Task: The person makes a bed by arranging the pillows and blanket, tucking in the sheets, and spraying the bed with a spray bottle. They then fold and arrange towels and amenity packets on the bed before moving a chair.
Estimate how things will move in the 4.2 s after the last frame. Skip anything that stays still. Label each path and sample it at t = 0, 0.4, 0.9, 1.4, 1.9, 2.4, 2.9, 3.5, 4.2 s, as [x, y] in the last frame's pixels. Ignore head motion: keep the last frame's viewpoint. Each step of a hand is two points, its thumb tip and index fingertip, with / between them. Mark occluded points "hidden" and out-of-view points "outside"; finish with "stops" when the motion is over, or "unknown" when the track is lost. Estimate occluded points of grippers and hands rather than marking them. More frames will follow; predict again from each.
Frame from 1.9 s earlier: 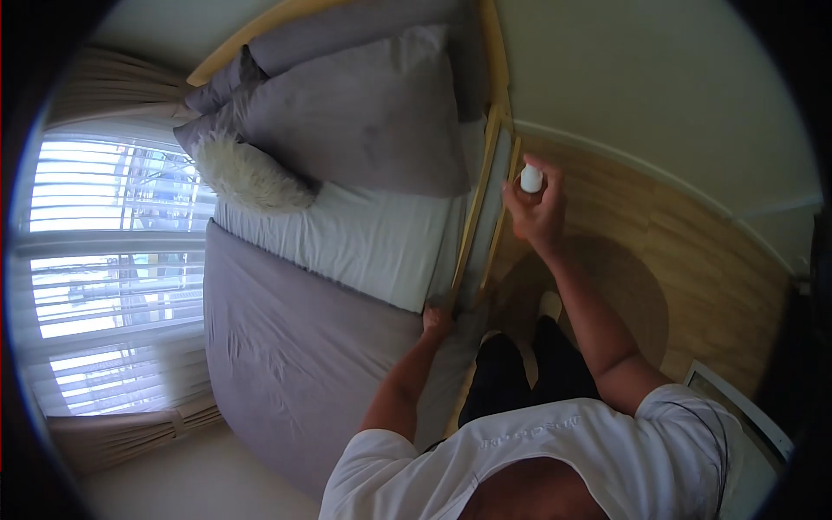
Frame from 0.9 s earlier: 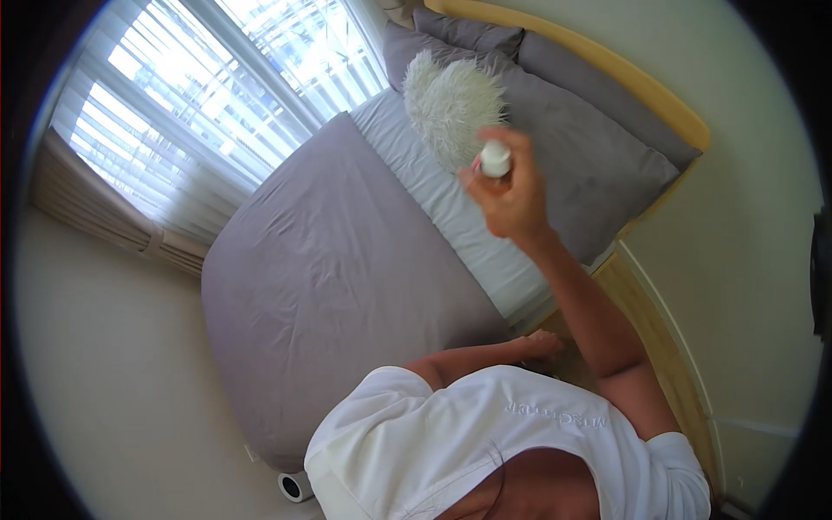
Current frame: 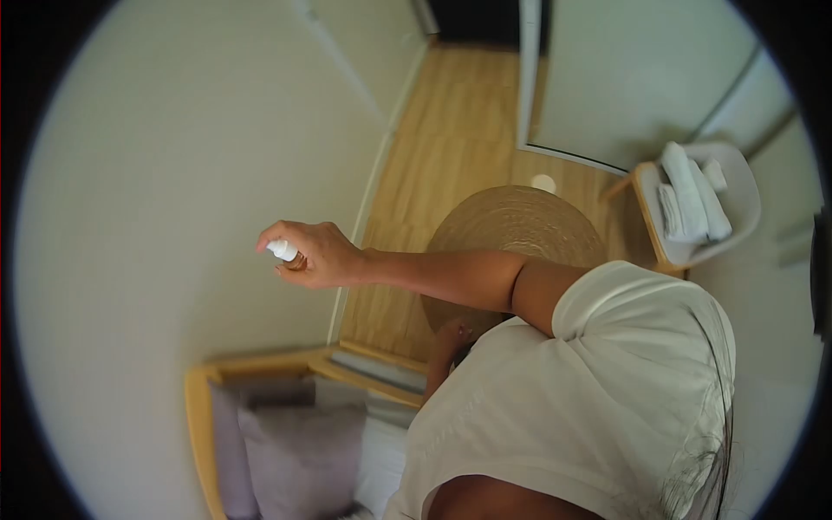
small amber spray bottle with white top: [290, 256] [488, 97] [589, 112] [645, 167] [706, 240] [700, 250] [748, 216] [720, 213] [720, 213]
left hand: [471, 332]/[465, 329] [486, 232]/[485, 227] [496, 169]/[499, 168] [551, 158]/[554, 158] [637, 175]/[636, 175] [694, 179]/[695, 182] [712, 177]/[714, 180] [719, 185]/[721, 186] [714, 203]/[710, 209]
right hand: [287, 271]/[273, 247] [481, 101]/[484, 68] [575, 105]/[601, 93] [638, 153]/[655, 160] [703, 225]/[711, 234] [701, 241]/[708, 246] [748, 207]/[754, 212] [737, 215]/[740, 224] [696, 194]/[683, 202]

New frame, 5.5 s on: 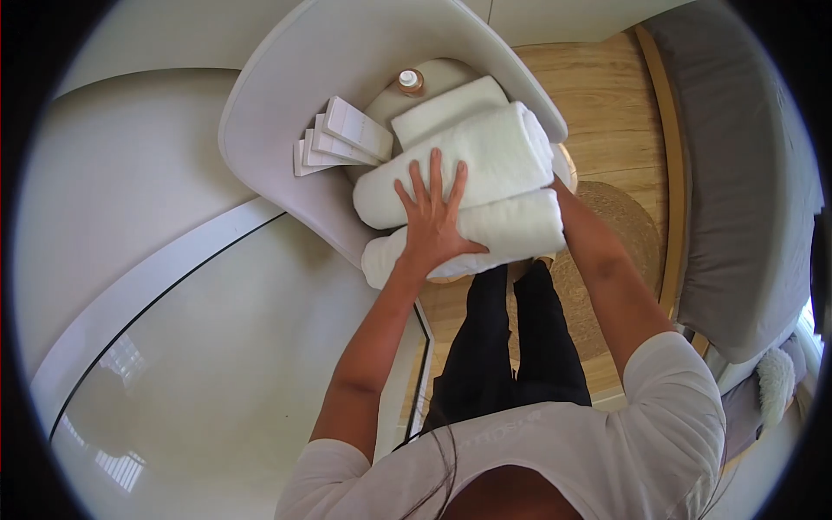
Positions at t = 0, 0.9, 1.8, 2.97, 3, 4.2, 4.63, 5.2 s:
rolled white towel: [455, 166] [463, 204] [759, 348] hidden hidden [794, 243] stops
rolled white towel: [465, 237] [471, 265] [726, 405] hidden hidden [783, 240] stops
folded white towel: hidden [462, 144] [789, 332] hidden hidden [777, 257] [775, 258] [785, 253]
left hand: [482, 251]/[463, 165] [491, 269]/[471, 213] [714, 417]/[771, 382] unknown

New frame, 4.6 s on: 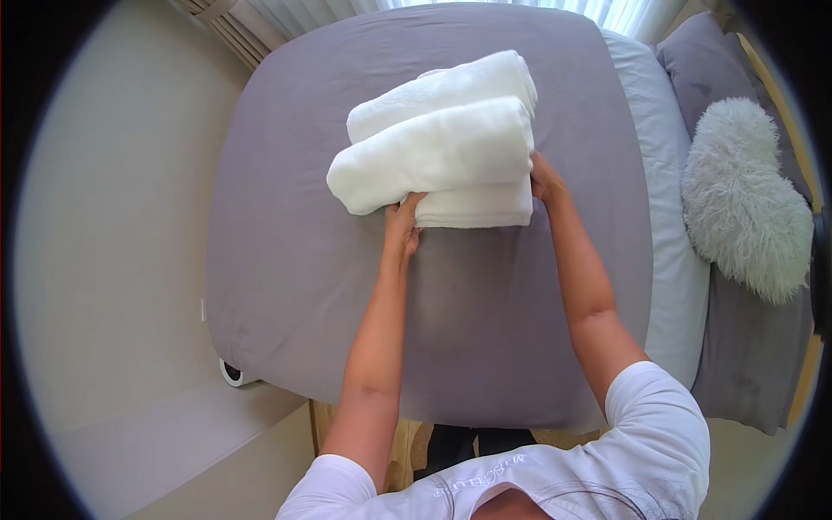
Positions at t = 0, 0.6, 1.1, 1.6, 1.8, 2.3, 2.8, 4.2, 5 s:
rolled white towel: [442, 92] [446, 107] [395, 157] [344, 249] [344, 249] [344, 249] [344, 249] [415, 224] [544, 110]
rolled white towel: [432, 153] [434, 172] [376, 233] [321, 301] [321, 301] [321, 301] [321, 301] [331, 316] [332, 318]
folded white towel: [473, 199] [462, 156] stops
left hand: [425, 189]/[414, 191] [385, 187]/[388, 187] [323, 224]/[318, 200] [269, 274]/[248, 279] [382, 180]/[364, 172] [428, 173]/[403, 179] [331, 247]/[301, 239] [324, 307]/[315, 304] [329, 305]/[323, 305]
right hand: [505, 144]/[498, 143] [546, 94]/[549, 94] [441, 194]/[465, 143] [436, 250]/[443, 239] [509, 164]/[533, 155] [491, 159]/[510, 141] [448, 165]/[454, 145] [442, 231]/[429, 224] [546, 104]/[540, 98]

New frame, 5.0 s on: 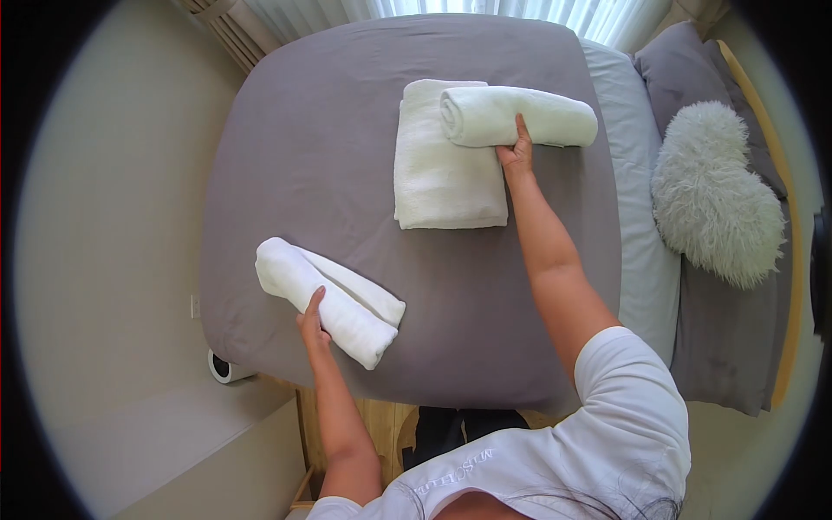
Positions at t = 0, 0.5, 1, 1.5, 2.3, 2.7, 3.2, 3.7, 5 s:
rolled white towel: [326, 303] [329, 305] [387, 323] [393, 310] [409, 297] [530, 214] [524, 161] [523, 157] [518, 166]
left hand: [324, 290]/[317, 292] [310, 310]/[319, 295] [383, 326]/[385, 315] [374, 304]/[354, 318] [327, 239]/[327, 244] [401, 179]/[428, 177] [480, 150]/[446, 141] [470, 149]/[439, 132] [472, 195]/[470, 205]
right hand: [519, 113]/[514, 107] [496, 172]/[489, 176] [475, 262]/[453, 265] [439, 333]/[427, 299] [404, 310]/[401, 290] [544, 212]/[537, 196] [543, 158]/[536, 150] [564, 173]/[559, 179] [586, 158]/[596, 171]

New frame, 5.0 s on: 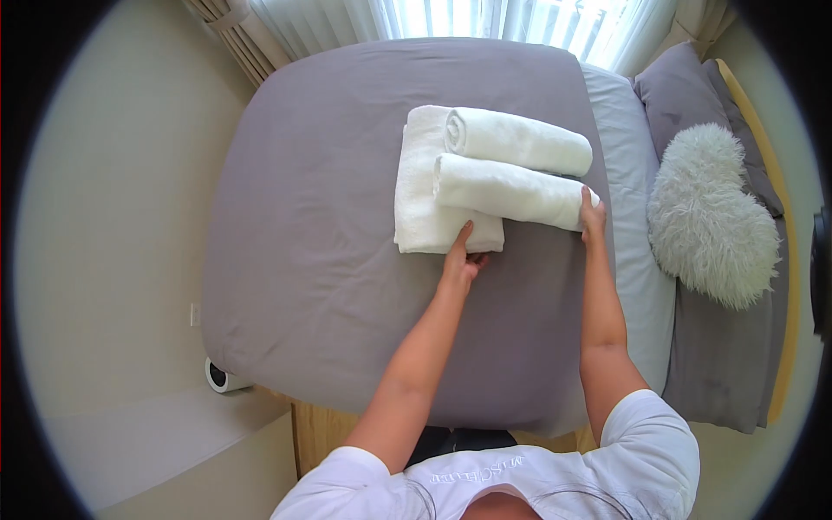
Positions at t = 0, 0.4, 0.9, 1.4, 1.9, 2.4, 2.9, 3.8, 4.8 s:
left hand: [469, 222]/[468, 232] [471, 230]/[463, 231] [405, 230]/[395, 229] [416, 355]/[405, 331] [385, 500]/[382, 497] outside outside outside outside
right hand: [582, 185]/[592, 198] [581, 186]/[593, 199] [480, 211]/[478, 174] [452, 317]/[440, 292] [469, 425]/[443, 428] [442, 437]/[437, 422] [361, 516]/[357, 506] outside outside

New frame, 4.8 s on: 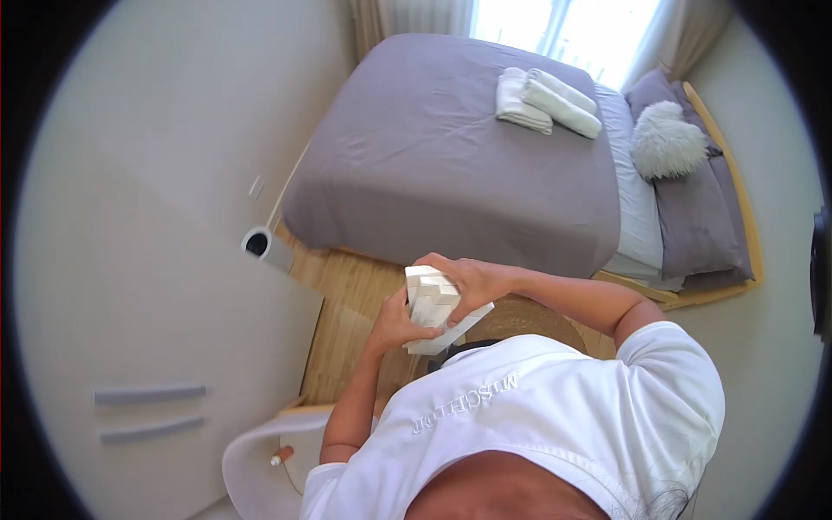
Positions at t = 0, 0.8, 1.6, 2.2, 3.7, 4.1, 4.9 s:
bunch of white amenity packets: [437, 308] [521, 148] [504, 77] [501, 76] [503, 89] [503, 80] [503, 82]
left hand: [434, 334]/[422, 292] [509, 157]/[527, 148] [498, 76]/[508, 75] [492, 75]/[507, 78] [495, 89]/[488, 85] stops
right hand: [451, 329]/[413, 278] [529, 147]/[548, 131] [457, 147]/[462, 135] [459, 147]/[463, 134] [456, 148]/[464, 131] [503, 84]/[513, 91] [502, 82]/[511, 85]

